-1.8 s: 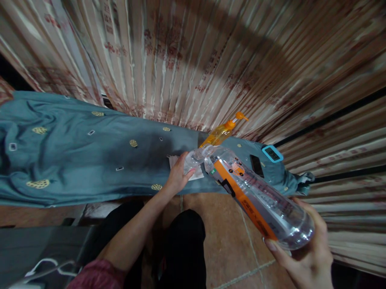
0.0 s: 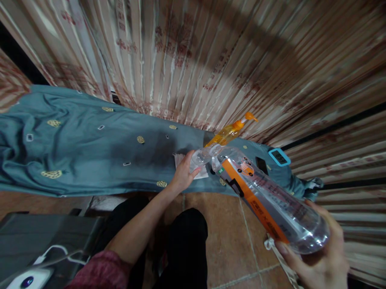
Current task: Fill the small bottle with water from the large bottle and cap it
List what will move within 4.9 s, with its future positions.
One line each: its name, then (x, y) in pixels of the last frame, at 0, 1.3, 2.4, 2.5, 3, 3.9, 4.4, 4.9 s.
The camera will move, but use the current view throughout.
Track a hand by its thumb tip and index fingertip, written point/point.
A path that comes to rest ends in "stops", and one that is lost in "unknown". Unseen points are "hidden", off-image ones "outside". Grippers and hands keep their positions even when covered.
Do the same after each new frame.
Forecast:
right hand: (271, 237)/(313, 205) (274, 238)/(315, 203) (275, 236)/(319, 203) (275, 236)/(318, 203) (276, 235)/(320, 202) stops

